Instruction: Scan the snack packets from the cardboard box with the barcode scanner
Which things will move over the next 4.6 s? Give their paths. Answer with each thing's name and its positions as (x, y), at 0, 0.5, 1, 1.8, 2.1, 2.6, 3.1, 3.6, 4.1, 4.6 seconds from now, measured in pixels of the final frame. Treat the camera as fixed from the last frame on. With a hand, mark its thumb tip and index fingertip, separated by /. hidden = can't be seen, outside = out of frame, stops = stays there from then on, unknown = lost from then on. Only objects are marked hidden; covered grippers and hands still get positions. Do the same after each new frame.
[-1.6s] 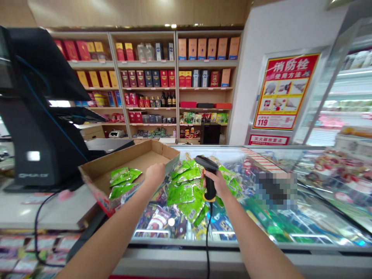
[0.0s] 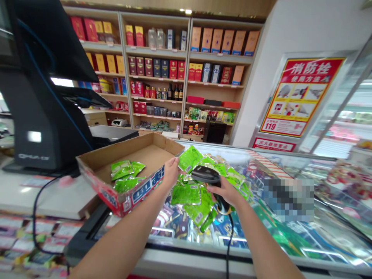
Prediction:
black barcode scanner: (212, 181) (211, 182) (209, 176) (212, 170) (211, 175) (211, 174) (207, 179) (207, 179) (196, 173) (192, 171)
green snack packet: (189, 159) (190, 159) (169, 143) (140, 160) (140, 160) (140, 160) (140, 160) (140, 160) (140, 160) hidden
green snack packet: hidden hidden (190, 174) (196, 172) (194, 172) (193, 173) (186, 158) (186, 159) (170, 147) (140, 165)
left hand: (181, 156)/(183, 161) (181, 157)/(183, 162) (162, 149)/(165, 147) (191, 168)/(189, 160) (190, 178)/(187, 163) (188, 176)/(185, 172) (181, 160)/(175, 163) (181, 160)/(176, 163) (161, 150)/(158, 151) (162, 154)/(157, 143)
right hand: (206, 188)/(207, 187) (205, 187)/(208, 189) (202, 178)/(201, 180) (205, 167)/(204, 170) (204, 173)/(205, 180) (203, 175)/(204, 179) (201, 181)/(200, 182) (200, 182)/(202, 187) (189, 175)/(189, 178) (186, 172)/(186, 177)

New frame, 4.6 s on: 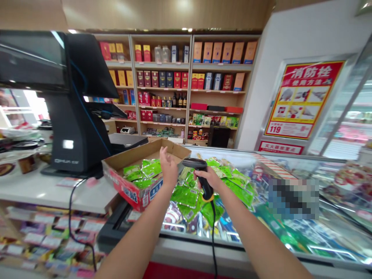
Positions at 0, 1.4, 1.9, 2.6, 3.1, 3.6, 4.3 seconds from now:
black barcode scanner: (201, 171) (212, 181) (203, 187) (205, 173) (189, 167) (212, 173) (214, 174)
green snack packet: (184, 195) (176, 169) (178, 161) (180, 151) (144, 166) (144, 166) hidden
green snack packet: hidden (185, 206) (185, 206) (185, 206) (185, 206) (188, 205) (189, 168)
left hand: (173, 157)/(169, 148) (188, 168)/(186, 170) unknown
right hand: (195, 172)/(195, 176) (208, 182)/(204, 183) (201, 191)/(199, 194) (199, 174)/(198, 177) (184, 168)/(184, 172) (207, 171)/(207, 175) (208, 172)/(209, 177)

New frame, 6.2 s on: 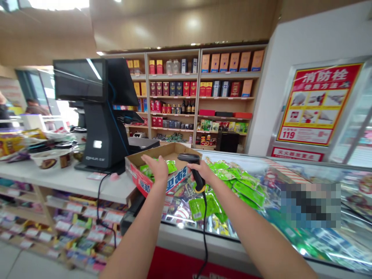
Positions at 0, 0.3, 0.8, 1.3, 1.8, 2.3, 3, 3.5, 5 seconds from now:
black barcode scanner: (194, 164) (213, 167) (224, 172) (226, 173) (225, 174) (223, 174) (200, 165) (223, 171) (228, 174)
green snack packet: hidden (200, 182) (201, 172) (201, 163) (197, 162) (196, 161) (158, 167) (158, 167) hidden
green snack packet: (202, 207) (202, 207) (202, 207) (202, 207) (202, 207) (202, 207) (202, 207) (203, 207) (197, 165)
right hand: (188, 165)/(189, 169) (208, 166)/(208, 168) (218, 170)/(217, 172) (221, 170)/(219, 172) (219, 173)/(218, 178) (218, 173)/(216, 176) (194, 164)/(195, 168) (218, 169)/(217, 172) (222, 172)/(223, 178)

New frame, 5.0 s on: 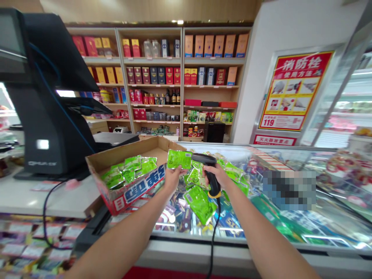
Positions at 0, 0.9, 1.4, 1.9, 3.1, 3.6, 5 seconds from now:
black barcode scanner: (209, 168) (177, 159) (186, 163) (211, 165) (204, 177) (204, 174) (226, 162)
green snack packet: (179, 160) (138, 143) (135, 164) (135, 164) hidden hidden hidden
green snack packet: (198, 201) (198, 201) (198, 201) (197, 203) (184, 162) (184, 160) (145, 163)
left hand: (185, 164)/(183, 167) (146, 147)/(145, 146) (159, 150)/(157, 150) (192, 199)/(189, 189) (179, 162)/(177, 163) (179, 160)/(176, 161) (202, 147)/(200, 151)
right hand: (203, 167)/(204, 174) (170, 160)/(172, 162) (179, 163)/(180, 167) (206, 163)/(205, 166) (198, 179)/(201, 184) (198, 175)/(198, 177) (223, 158)/(220, 161)

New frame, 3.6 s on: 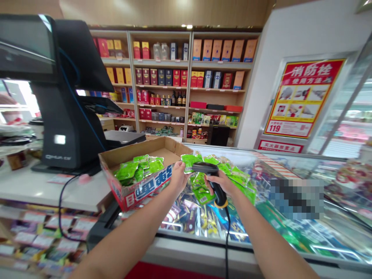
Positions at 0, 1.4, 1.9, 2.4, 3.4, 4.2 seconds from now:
black barcode scanner: (212, 177) (234, 166) (231, 167) (229, 169) (222, 176) (219, 181)
green snack packet: (191, 161) (154, 163) hidden hidden hidden hidden
green snack packet: hidden hidden hidden (191, 184) (185, 162) (186, 169)
left hand: (186, 161)/(184, 162) (208, 150)/(207, 153) (213, 154)/(210, 156) (206, 167)/(201, 168) (193, 171)/(189, 169) (196, 171)/(194, 170)
right hand: (206, 177)/(205, 179) (230, 162)/(228, 164) (227, 163)/(225, 167) (224, 166)/(224, 170) (219, 177)/(215, 178) (216, 188)/(216, 187)

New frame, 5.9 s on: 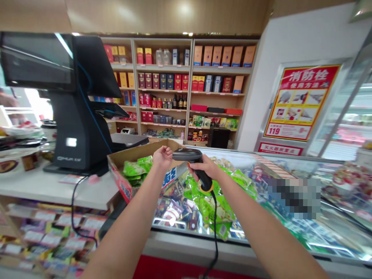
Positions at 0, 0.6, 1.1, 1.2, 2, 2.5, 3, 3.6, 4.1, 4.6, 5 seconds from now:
black barcode scanner: (194, 162) (227, 168) (226, 173) (227, 173) (226, 173) (220, 170) (192, 162) (221, 168) (230, 171) (229, 179) (224, 183)
green snack packet: hidden (211, 181) (209, 179) (204, 174) (199, 165) (191, 157) (159, 165) stops
green snack packet: (213, 208) (213, 208) (213, 208) (213, 208) (213, 208) (213, 208) (213, 208) (195, 221) (199, 167) (192, 172) (192, 175)
right hand: (190, 166)/(190, 167) (222, 168)/(219, 169) (222, 173)/(219, 175) (222, 173)/(220, 174) (220, 173)/(221, 179) (215, 170)/(214, 173) (185, 163)/(188, 165) (215, 167)/(215, 170) (226, 170)/(223, 172) (227, 186)/(224, 185) (222, 190)/(222, 189)

